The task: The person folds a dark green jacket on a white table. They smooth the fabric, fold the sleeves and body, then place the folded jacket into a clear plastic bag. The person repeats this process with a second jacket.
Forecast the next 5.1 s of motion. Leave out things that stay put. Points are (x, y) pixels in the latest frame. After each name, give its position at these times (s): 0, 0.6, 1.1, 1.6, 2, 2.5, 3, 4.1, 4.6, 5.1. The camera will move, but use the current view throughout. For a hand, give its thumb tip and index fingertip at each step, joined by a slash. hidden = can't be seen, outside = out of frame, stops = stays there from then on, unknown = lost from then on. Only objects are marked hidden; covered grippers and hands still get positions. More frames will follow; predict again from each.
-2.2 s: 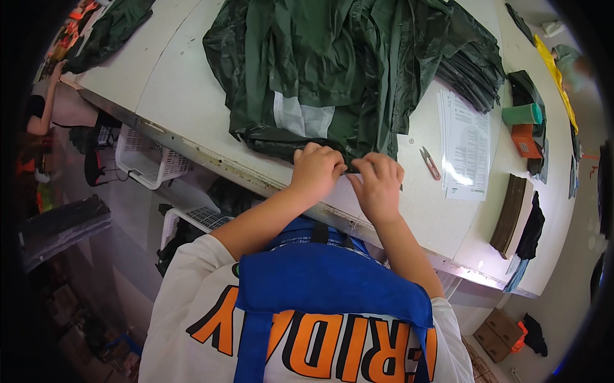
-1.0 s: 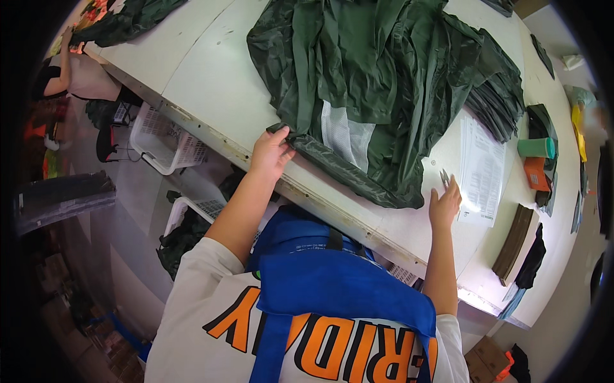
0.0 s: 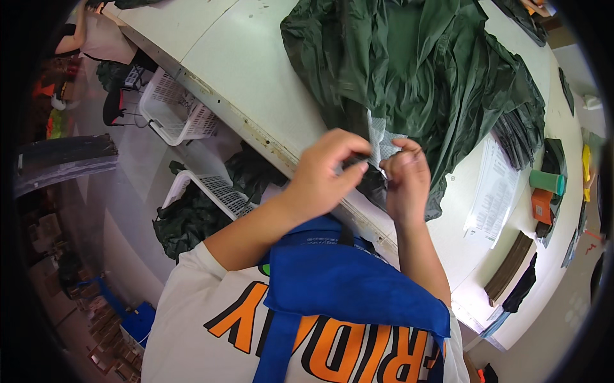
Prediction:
dark green jacket: (408, 91) (424, 107) (411, 110) (405, 121) (400, 92) (396, 89) (398, 98) (423, 116) (426, 119) (425, 122)
small thread snips: (381, 170) hidden hidden hidden (381, 122) (432, 110) (451, 139) (461, 204) (417, 195) (418, 195)
left hand: (362, 164)/(365, 150) (391, 208)/(392, 161) (344, 119)/(349, 117) (319, 151)/(318, 125) (284, 74)/(262, 58) (308, 105)/(306, 74) (346, 140)/(373, 141) (370, 155)/(387, 156) (381, 171)/(392, 168) (377, 167)/(390, 167)
right hand: (400, 154)/(396, 141) (452, 148)/(436, 139) (439, 217)/(430, 189) (474, 248)/(475, 250) (378, 126)/(382, 112) (416, 114)/(401, 107) (434, 130)/(426, 120) (471, 228)/(449, 184) (401, 210)/(429, 189) (403, 205)/(425, 191)

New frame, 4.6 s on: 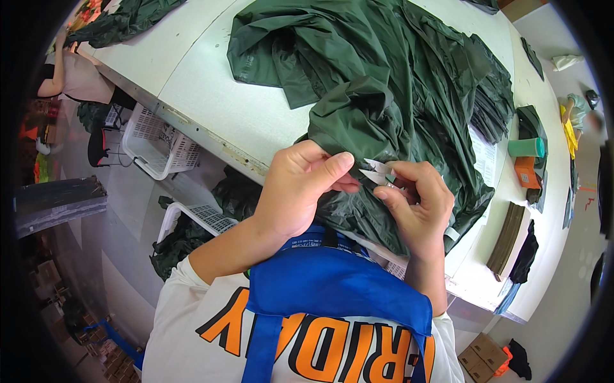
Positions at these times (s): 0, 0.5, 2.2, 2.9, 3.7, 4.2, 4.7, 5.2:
dark green jacket: (374, 105) (374, 108) (366, 104) (366, 114) (354, 131) (361, 132) (348, 129) (349, 123)
small thread snips: (383, 176) (384, 176) (393, 165) hidden hidden (435, 118) (427, 139) (416, 162)
left hand: (342, 158)/(353, 155) (338, 155)/(351, 154) (281, 150)/(290, 136) (312, 162)/(304, 139) (326, 139)/(327, 124) (332, 138)/(328, 131) (324, 195)/(329, 192) (302, 160)/(306, 157)
right hand: (371, 192)/(392, 168) (372, 187)/(390, 171) (369, 166)/(368, 156) (324, 120)/(339, 116) (388, 124)/(393, 118) (430, 124)/(428, 122) (404, 170)/(407, 156) (403, 161)/(404, 158)

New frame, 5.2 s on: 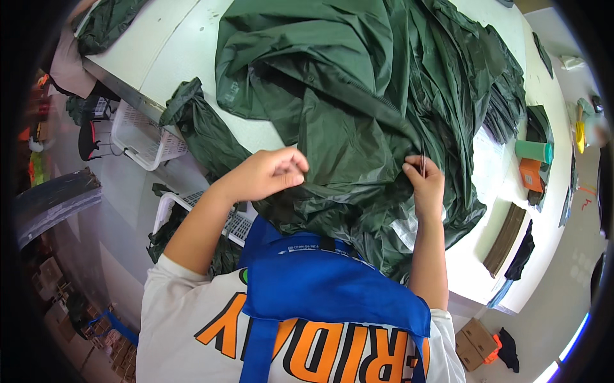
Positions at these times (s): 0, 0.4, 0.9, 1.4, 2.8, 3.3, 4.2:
dark green jacket: (350, 120) (363, 111) (369, 120) (376, 121) (385, 116) (337, 147) (402, 98)
small thread snips: (423, 167) (393, 219) (483, 150) hidden hidden hidden hidden
left hand: (297, 169)/(301, 163) (237, 37)/(235, 32) (337, 52)/(355, 20) (371, 153)/(380, 130) (374, 153)/(384, 129) (394, 120)/(396, 108) (483, 141)/(469, 140)
right hand: (409, 165)/(410, 161) (378, 242)/(379, 243) (470, 149)/(477, 146) (509, 168)/(508, 171) (527, 231)/(526, 226) (483, 225)/(479, 227) (458, 241)/(453, 238)

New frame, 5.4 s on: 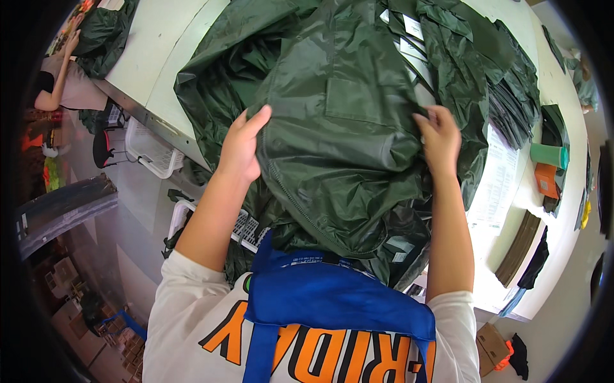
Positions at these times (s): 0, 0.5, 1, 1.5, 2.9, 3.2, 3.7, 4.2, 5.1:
dark green jacket: (331, 124) (335, 117) (330, 122) (324, 107) (332, 169) (333, 180) (324, 171) stops
small thread snips: hidden hidden hidden (361, 237) hidden (537, 255) (394, 290) (436, 261) (419, 266)
left hand: (269, 111)/(279, 103) (330, 189)/(325, 145) (354, 187)/(368, 180) (382, 103)/(363, 81) (400, 269)/(403, 258) (397, 249)/(398, 251) (401, 240)/(390, 240) (396, 234)/(384, 254) (397, 251)/(395, 262)
right hand: (418, 121)/(424, 115) (424, 188)/(425, 190) (471, 118)/(465, 112) (375, 221)/(364, 208) (492, 204)/(485, 202) (515, 234)/(516, 222) (404, 271)/(413, 268) (427, 269)/(451, 252) (417, 273)/(433, 259)

